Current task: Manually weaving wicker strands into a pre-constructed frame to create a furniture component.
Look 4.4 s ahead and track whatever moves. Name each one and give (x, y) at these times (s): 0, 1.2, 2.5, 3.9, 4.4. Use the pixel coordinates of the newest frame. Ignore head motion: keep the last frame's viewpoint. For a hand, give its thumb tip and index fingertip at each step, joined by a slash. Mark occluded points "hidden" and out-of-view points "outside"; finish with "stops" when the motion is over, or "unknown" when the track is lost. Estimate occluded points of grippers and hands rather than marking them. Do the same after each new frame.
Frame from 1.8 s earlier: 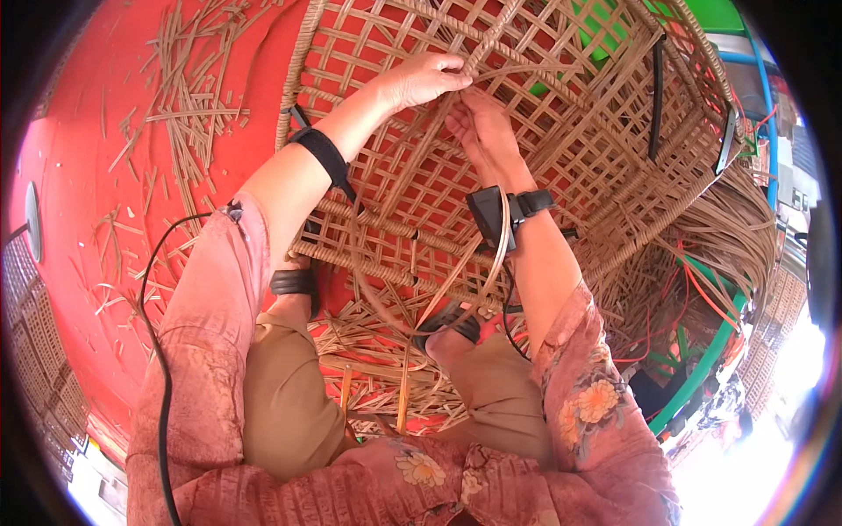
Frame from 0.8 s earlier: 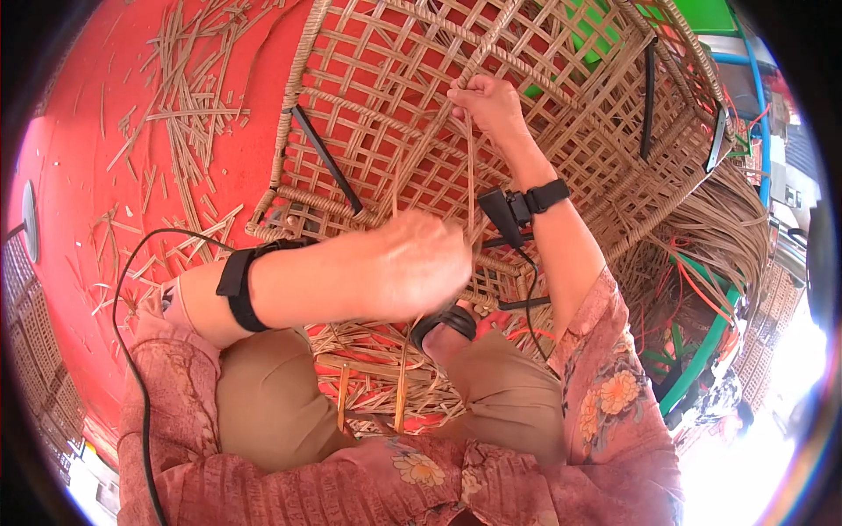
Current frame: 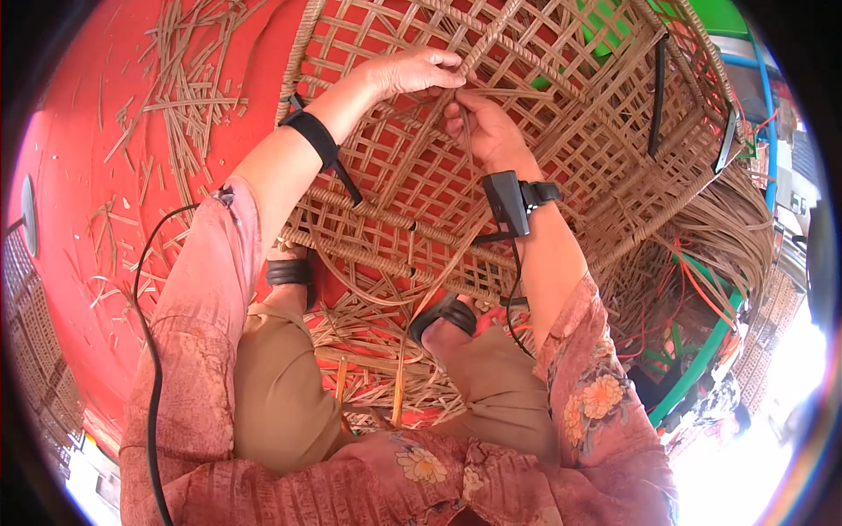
long tan wicker strand: (410, 297) (484, 165) (422, 265) (443, 273) (430, 285)
left hand: (468, 81)/(468, 82) (469, 306)/(432, 284) (425, 101)/(429, 89) (445, 104)/(440, 86) (443, 102)/(440, 87)
right hand: (460, 88)/(455, 89) (456, 93)/(454, 104) (450, 105)/(443, 104) (462, 101)/(458, 101) (460, 108)/(470, 93)

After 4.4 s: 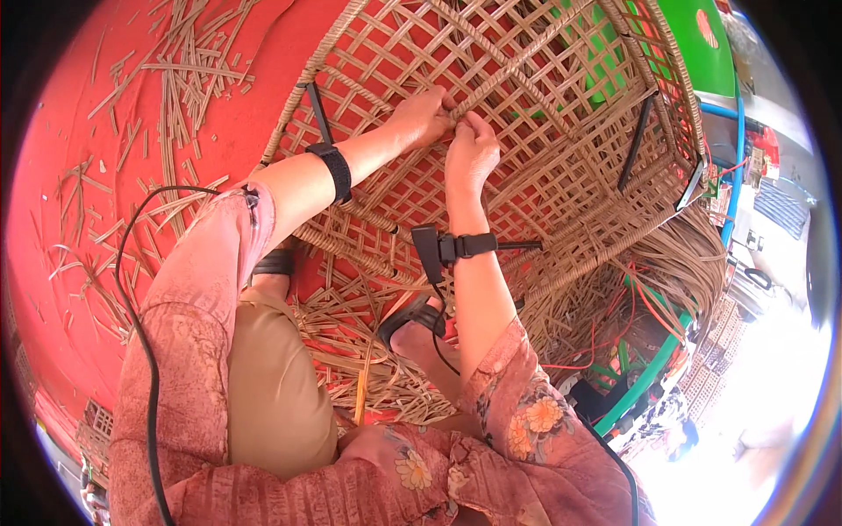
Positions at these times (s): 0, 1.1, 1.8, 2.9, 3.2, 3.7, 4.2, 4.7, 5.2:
long tan wicker strand: (410, 287) (429, 199) (420, 281) (415, 288) (415, 289) (389, 291) (427, 205) (410, 213) (421, 285)
left hand: (447, 119)/(446, 104) (380, 303)/(382, 292) (437, 127)/(437, 114) (447, 124)/(436, 118) (444, 120)/(437, 115) (424, 122)/(428, 115) (399, 278)/(387, 267) (412, 415)/(380, 384) (417, 172)/(412, 165)
right hand: (463, 128)/(472, 115) (436, 128)/(458, 133) (452, 129)/(449, 117) (455, 129)/(454, 119) (454, 123)/(463, 107) (452, 123)/(450, 109) (430, 124)/(453, 117) (436, 132)/(455, 120) (446, 134)/(454, 122)

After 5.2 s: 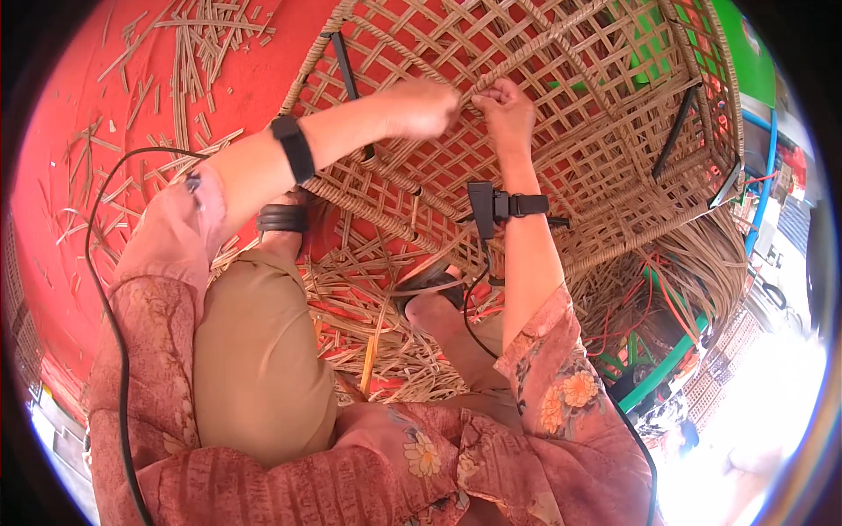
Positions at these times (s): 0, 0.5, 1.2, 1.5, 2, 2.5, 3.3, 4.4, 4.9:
long tan wicker strand: (441, 252) (435, 256) (430, 258) (429, 257) (436, 158) (431, 259) (417, 330) (409, 226) (417, 202)
left hand: (445, 133)/(439, 126) (479, 86)/(472, 71) (468, 81)/(474, 73) (459, 89)/(463, 73) (406, 225)/(420, 193) (382, 409)/(391, 394) (527, 354)/(544, 299) (427, 97)/(429, 98) (434, 106)/(441, 106)
right hand: (478, 96)/(486, 85) (484, 99)/(488, 93) (471, 91)/(472, 77) (490, 74)/(474, 73) (448, 94)/(472, 93) (464, 97)/(486, 84) (475, 98)/(495, 85) (467, 101)/(463, 114) (466, 104)/(458, 122)

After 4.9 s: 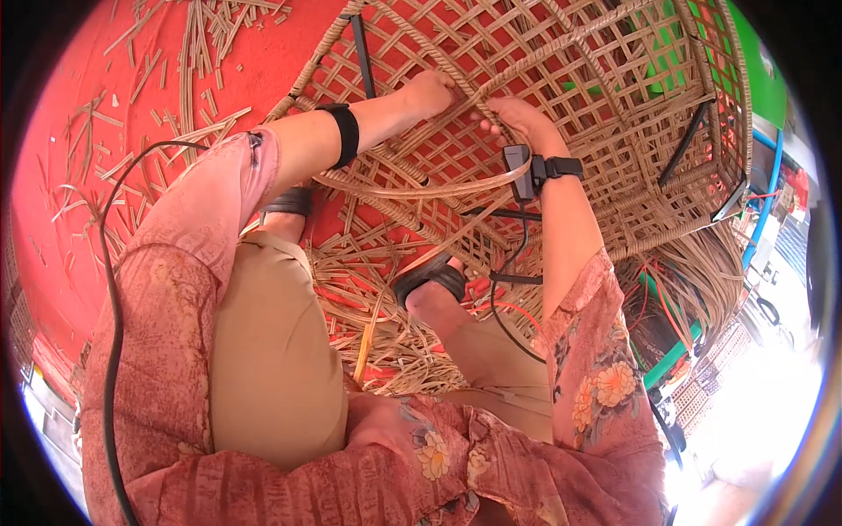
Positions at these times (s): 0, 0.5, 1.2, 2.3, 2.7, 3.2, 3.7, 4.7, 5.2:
long tan wicker strand: (428, 193) (429, 192) (436, 179) (483, 189) (478, 189) (451, 163) (391, 260) (388, 240) (448, 171)
left hand: (452, 99)/(458, 99) (461, 96)/(470, 94) (459, 103)/(443, 103) (456, 124)/(451, 110) (471, 105)/(466, 100) (463, 97)/(461, 93) (451, 98)/(449, 89) (441, 121)/(437, 114) (452, 112)/(457, 94)
right hand: (485, 99)/(475, 117) (477, 97)/(471, 117) (511, 130)/(508, 110) (473, 118)/(464, 122) (481, 121)/(471, 123) (468, 107)/(459, 111) (454, 106)/(446, 118) (466, 112)/(460, 108) (466, 118)/(469, 113)

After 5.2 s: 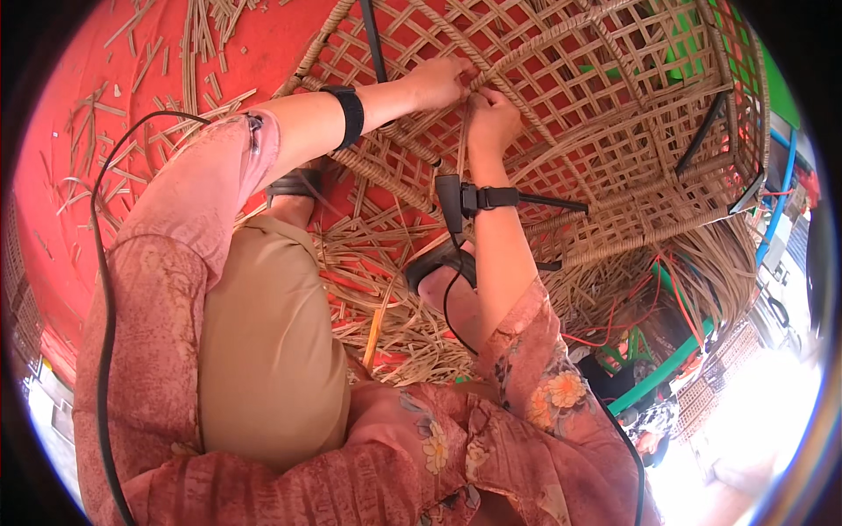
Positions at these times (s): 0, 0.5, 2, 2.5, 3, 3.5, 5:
long tan wicker strand: (462, 151) (428, 147) (420, 128) (432, 157) (472, 162) (459, 135) (470, 178)
left hand: (466, 92)/(471, 74) (456, 90)/(442, 87) (445, 90)/(468, 72) (439, 107)/(433, 103) (424, 198)/(414, 192) (456, 97)/(459, 85) (409, 270)/(385, 252)
right hand: (481, 98)/(483, 93) (476, 84)/(474, 83) (472, 95)/(471, 98) (467, 94)/(470, 97) (461, 99)/(457, 104) (463, 102)/(455, 101) (448, 103)/(450, 111)

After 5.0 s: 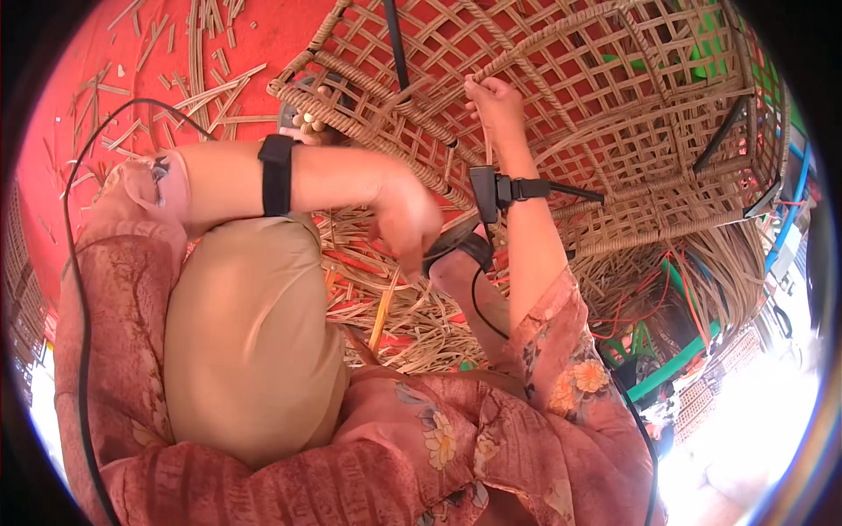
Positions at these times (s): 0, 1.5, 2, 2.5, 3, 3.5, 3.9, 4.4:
long tan wicker strand: (484, 158) (403, 177) (442, 170) (443, 139) (447, 146) (444, 134) (440, 123) (441, 122)
left hand: (420, 251)/(395, 232) (440, 91)/(439, 77) (440, 118)/(441, 107) (458, 94)/(460, 73) (439, 85)/(449, 63) (442, 87)/(449, 72) (442, 89)/(449, 77) (445, 94)/(454, 80)
right hand: (462, 81)/(464, 89) (462, 69)/(468, 66) (459, 88)/(461, 81) (469, 93)/(470, 90) (459, 88)/(463, 77) (452, 90)/(464, 75) (459, 97)/(462, 87) (466, 93)/(467, 92)

